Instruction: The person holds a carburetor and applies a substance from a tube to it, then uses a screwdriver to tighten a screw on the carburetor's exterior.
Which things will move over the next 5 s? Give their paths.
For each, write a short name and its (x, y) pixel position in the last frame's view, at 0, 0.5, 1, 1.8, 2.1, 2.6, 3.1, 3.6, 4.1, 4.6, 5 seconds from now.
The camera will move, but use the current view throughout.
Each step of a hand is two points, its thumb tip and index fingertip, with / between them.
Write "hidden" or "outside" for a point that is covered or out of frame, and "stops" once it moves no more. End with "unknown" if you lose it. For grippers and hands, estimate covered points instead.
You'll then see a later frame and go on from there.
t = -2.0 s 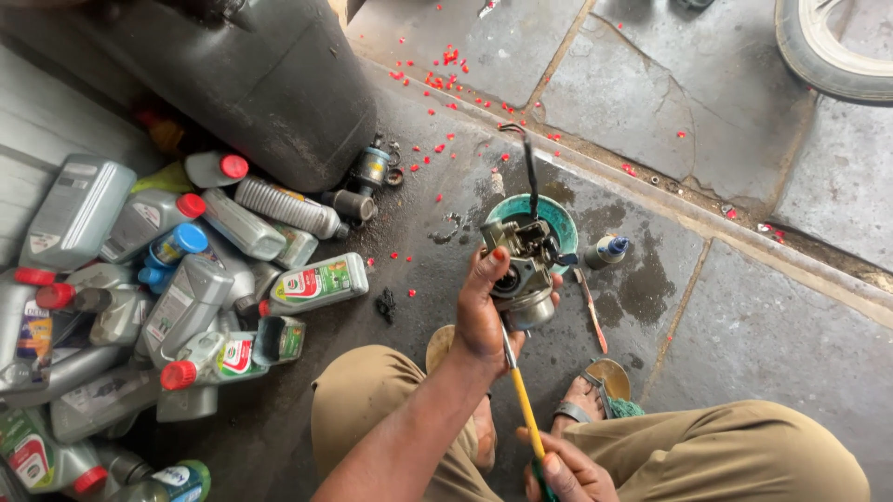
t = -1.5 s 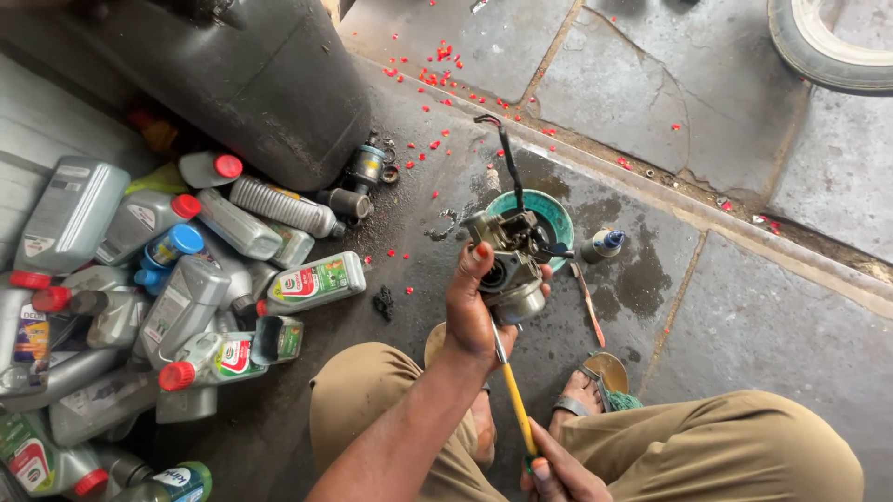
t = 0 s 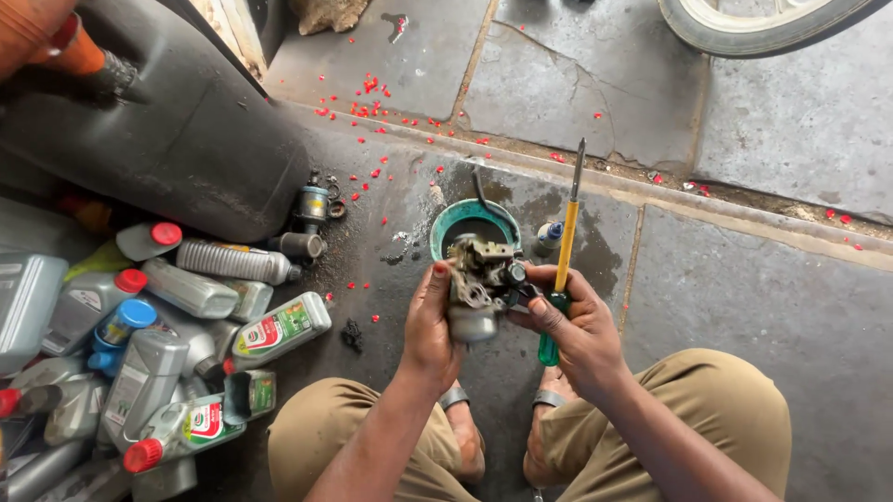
metal carburetor with black cable: (480, 283) (474, 292) (457, 293) (389, 288) (388, 286) (397, 282) (389, 281) (392, 279) (393, 279) (402, 279) (403, 287)
yellow screwdriver with green handle: (565, 254) (543, 265) (580, 271) (476, 409) (478, 403) (492, 393) (487, 389) stops
left hand: (434, 264)/(469, 253) (476, 279)/(478, 267) (388, 260)/(466, 252) (297, 285)/(388, 252) (300, 285)/(391, 254) (309, 279)/(392, 254) (304, 286)/(383, 252) (307, 281)/(383, 252) (309, 284)/(387, 252) (324, 272)/(398, 253) (324, 276)/(397, 257)
right hand: (537, 303)/(528, 274) (520, 316)/(512, 281) (555, 303)/(555, 270) (497, 459)/(502, 426) (501, 456)/(506, 421) (518, 441)/(521, 413) (524, 442)/(519, 411) (518, 443)/(519, 409) (511, 438)/(512, 406) (516, 447)/(494, 426) (505, 427)/(504, 399)

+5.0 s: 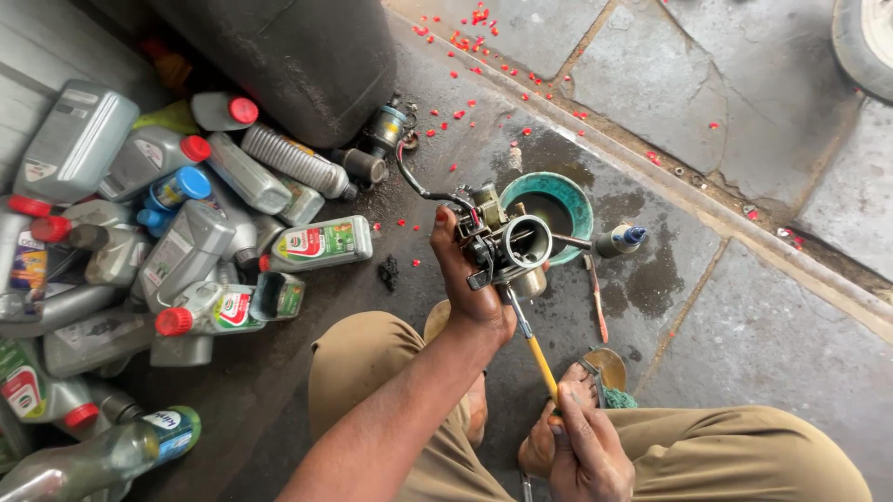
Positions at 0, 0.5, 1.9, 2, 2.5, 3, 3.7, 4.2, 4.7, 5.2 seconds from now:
metal carburetor with black cable: (509, 247) (507, 245) (508, 244) (502, 232) (505, 237) (480, 228) (493, 230) stops
yellow screwdriver with green handle: (547, 374) (539, 383) (544, 380) (537, 368) (539, 363) stops
left hand: (434, 211)/(510, 215) (440, 211)/(501, 214) (441, 212)/(488, 208) (431, 204)/(485, 200) (440, 204)/(485, 201) (407, 206)/(475, 198) (425, 206)/(477, 199) stops
right hand: (557, 414)/(565, 388) (564, 441)/(541, 405) (578, 412)/(539, 399) (573, 419)/(548, 390) (557, 421)/(568, 391) (556, 424)/(571, 395) (564, 421)/(576, 394) (585, 424)/(558, 395) (565, 413)/(575, 392) (564, 419)/(578, 389)

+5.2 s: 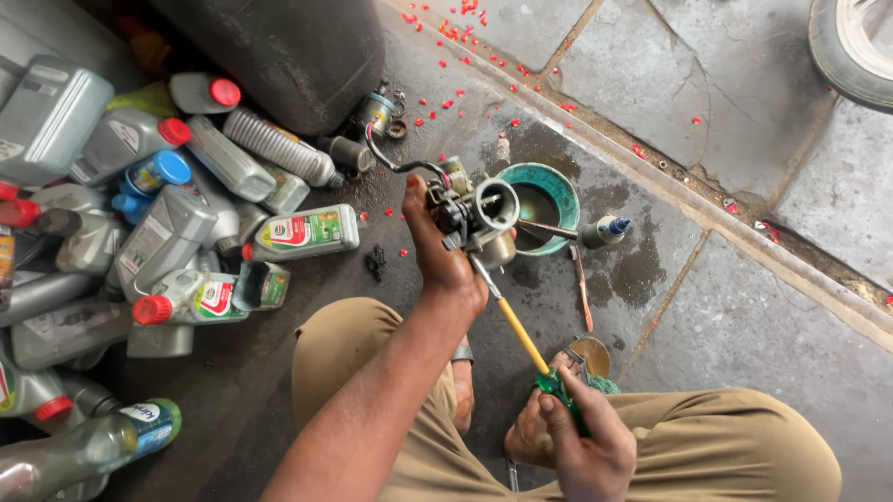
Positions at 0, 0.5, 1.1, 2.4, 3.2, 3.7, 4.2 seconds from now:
metal carburetor with black cable: (477, 213) (474, 204) (477, 206) (478, 211) (475, 212) (502, 221) (478, 206)
yellow screwdriver with green handle: (526, 340) (528, 338) (534, 332) (523, 359) (528, 358) (532, 364) (535, 347)
left hand: (405, 178)/(464, 176) (396, 178)/(463, 176) (401, 181)/(464, 177) (393, 178)/(477, 175) (394, 181)/(469, 182) (423, 184)/(475, 172) (403, 166)/(459, 169)
right hand: (548, 399)/(562, 369) (551, 399)/(563, 369) (556, 394)/(570, 365) (574, 418)/(537, 392) (585, 431)/(540, 392) (550, 421)/(550, 393) (580, 431)/(560, 379)

